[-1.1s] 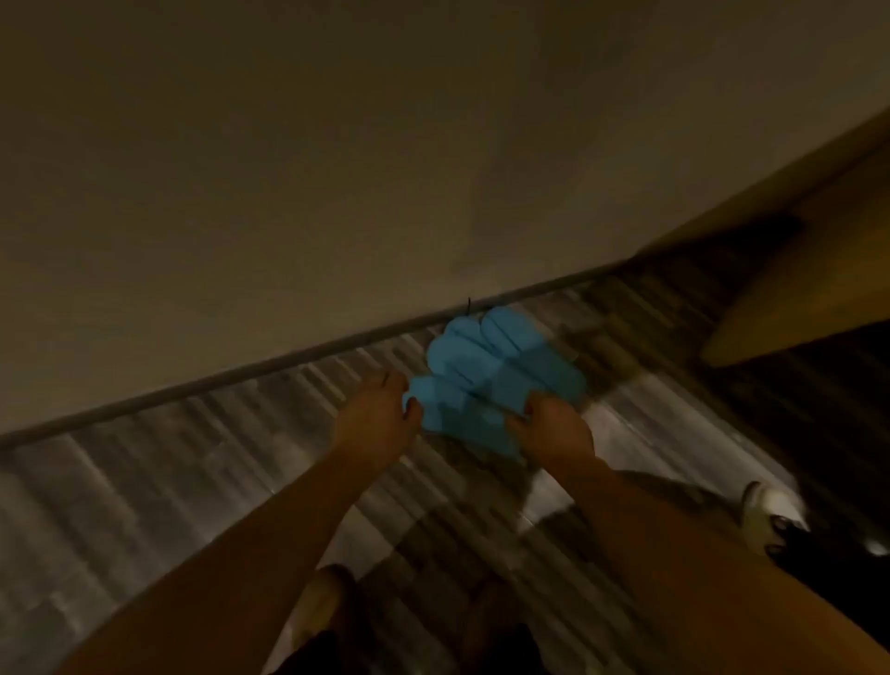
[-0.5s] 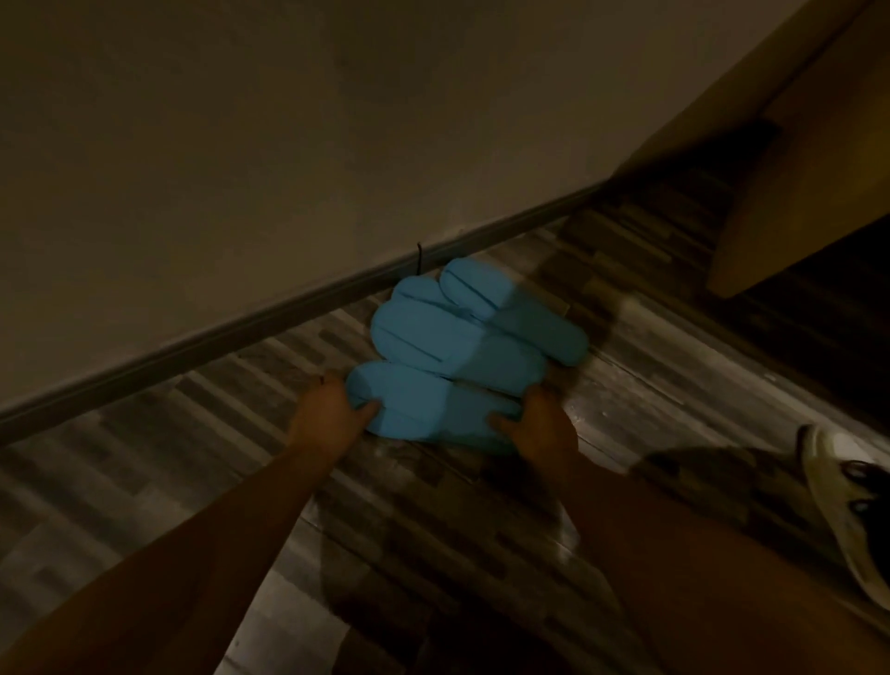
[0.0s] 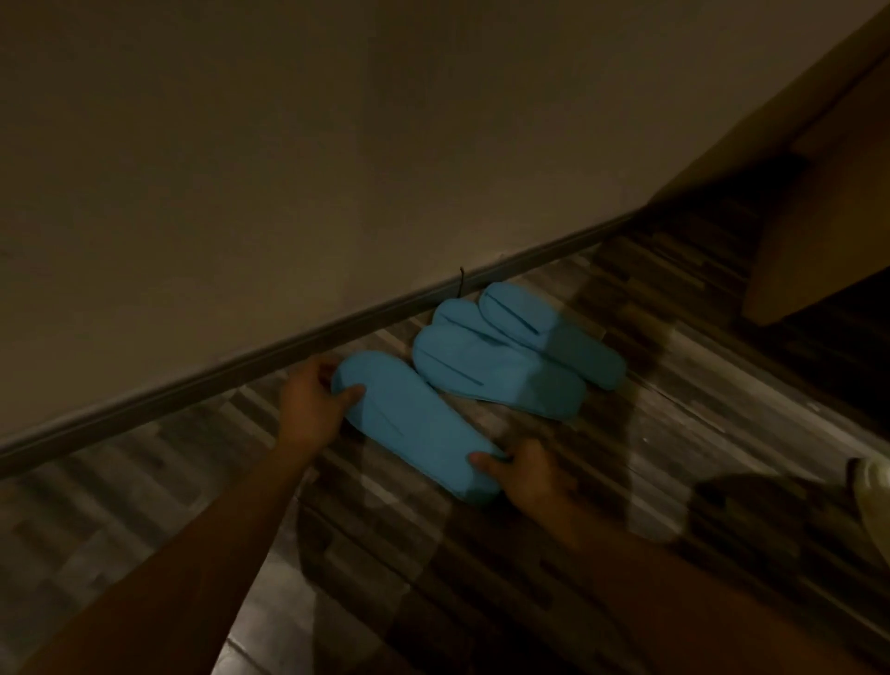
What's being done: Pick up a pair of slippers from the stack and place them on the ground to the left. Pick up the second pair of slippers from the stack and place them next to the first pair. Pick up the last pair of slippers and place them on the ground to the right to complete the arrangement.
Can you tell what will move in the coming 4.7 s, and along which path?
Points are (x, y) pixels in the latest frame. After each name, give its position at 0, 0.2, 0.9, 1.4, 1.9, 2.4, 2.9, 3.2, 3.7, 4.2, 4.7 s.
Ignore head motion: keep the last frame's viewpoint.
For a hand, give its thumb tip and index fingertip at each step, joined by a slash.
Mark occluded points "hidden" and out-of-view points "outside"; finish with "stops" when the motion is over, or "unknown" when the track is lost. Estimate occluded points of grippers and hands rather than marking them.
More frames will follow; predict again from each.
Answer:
blue slipper: (419, 426) (383, 431) (380, 445) (376, 437) stops
blue slipper: (496, 373) (496, 373) (496, 373) (495, 373) (474, 383) (312, 456) (283, 477) (288, 476) (288, 440) stops
blue slipper: (480, 327) (480, 327) (480, 327) (480, 327) (480, 327) (480, 327) (480, 327) (480, 327) (480, 327) (523, 362) (517, 358)
left hand: (364, 388)/(336, 369) (333, 377)/(312, 368) (340, 374)/(323, 361) (427, 351)/(417, 350) (397, 353)/(391, 358) (227, 388)/(225, 397) (226, 408)/(215, 401) (236, 412)/(223, 398) (348, 340)/(333, 333) (499, 352)/(462, 324) (546, 384)/(487, 326)
right hand: (466, 459)/(489, 460) (423, 476)/(450, 488) (477, 426)/(500, 431) (563, 394)/(582, 391) (537, 408)/(561, 405) (372, 500)/(397, 506) (322, 532)/(354, 545) (327, 527)/(359, 533) (487, 364)/(518, 382) (573, 369)/(581, 343) (550, 372)/(577, 333)

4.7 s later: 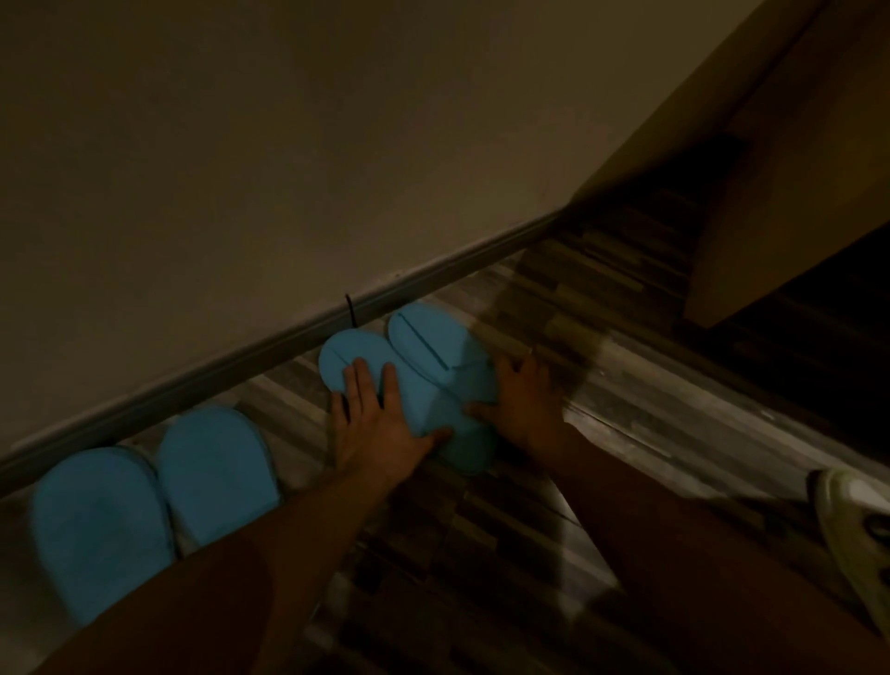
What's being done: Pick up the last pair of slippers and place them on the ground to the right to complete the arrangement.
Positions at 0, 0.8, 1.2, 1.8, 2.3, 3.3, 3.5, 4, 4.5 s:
blue slipper: (234, 494) (234, 494) (234, 494) (234, 494) (234, 494) (230, 516) (226, 518) stops
blue slipper: (111, 550) (111, 550) (111, 550) (111, 550) (111, 550) (95, 598) (98, 593) (114, 582) (117, 570)
blue slipper: (409, 401) (378, 431) (380, 429) (379, 430) (379, 429) (371, 426) stops
blue slipper: (456, 366) (433, 402) (438, 380) (433, 385) (433, 385) (432, 396) stops
left hand: (453, 426)/(386, 360) (404, 458)/(359, 379) (404, 460)/(357, 378) (399, 461)/(357, 374) (405, 453)/(358, 371) outside/(86, 559) outside/(89, 554) (171, 666)/(103, 544) (203, 612)/(143, 507)
right hand: (462, 407)/(496, 356) (425, 447)/(469, 391) (432, 412)/(471, 367) (421, 419)/(461, 369) (430, 422)/(458, 378) (265, 651)/(210, 520) (252, 655)/(202, 521) (261, 650)/(202, 522) (287, 602)/(265, 468)

